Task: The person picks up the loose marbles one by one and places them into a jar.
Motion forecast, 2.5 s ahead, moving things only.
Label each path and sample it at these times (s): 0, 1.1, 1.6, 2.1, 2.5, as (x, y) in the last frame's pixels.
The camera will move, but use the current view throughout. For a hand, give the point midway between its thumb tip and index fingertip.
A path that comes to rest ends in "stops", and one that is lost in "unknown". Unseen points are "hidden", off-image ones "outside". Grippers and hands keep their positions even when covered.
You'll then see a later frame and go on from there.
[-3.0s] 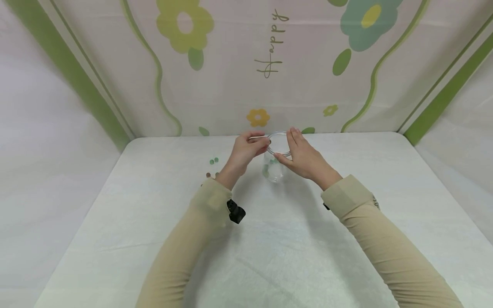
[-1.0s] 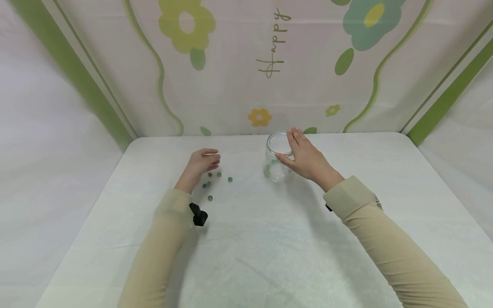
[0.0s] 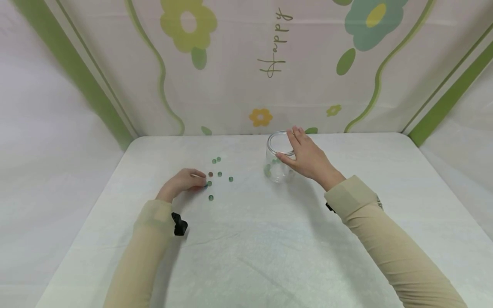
blue marble: (206, 185) (205, 181) (211, 166) (225, 156) hidden
left hand: (204, 180) (203, 177) (207, 164) (222, 153) unknown

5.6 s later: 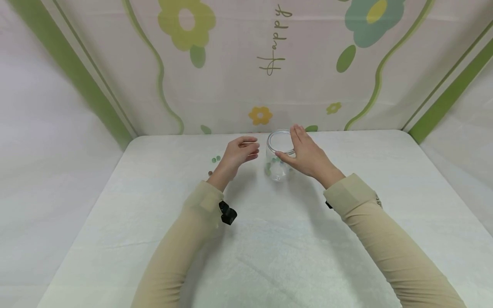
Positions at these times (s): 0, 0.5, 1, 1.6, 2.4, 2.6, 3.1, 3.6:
red marble: (210, 173) (210, 173) (210, 173) (210, 173) (210, 174) (210, 174) (212, 171) (223, 159)
left hand: (258, 142) (232, 148) (213, 158) (204, 165) (208, 169) (209, 170) (209, 168) (218, 157)

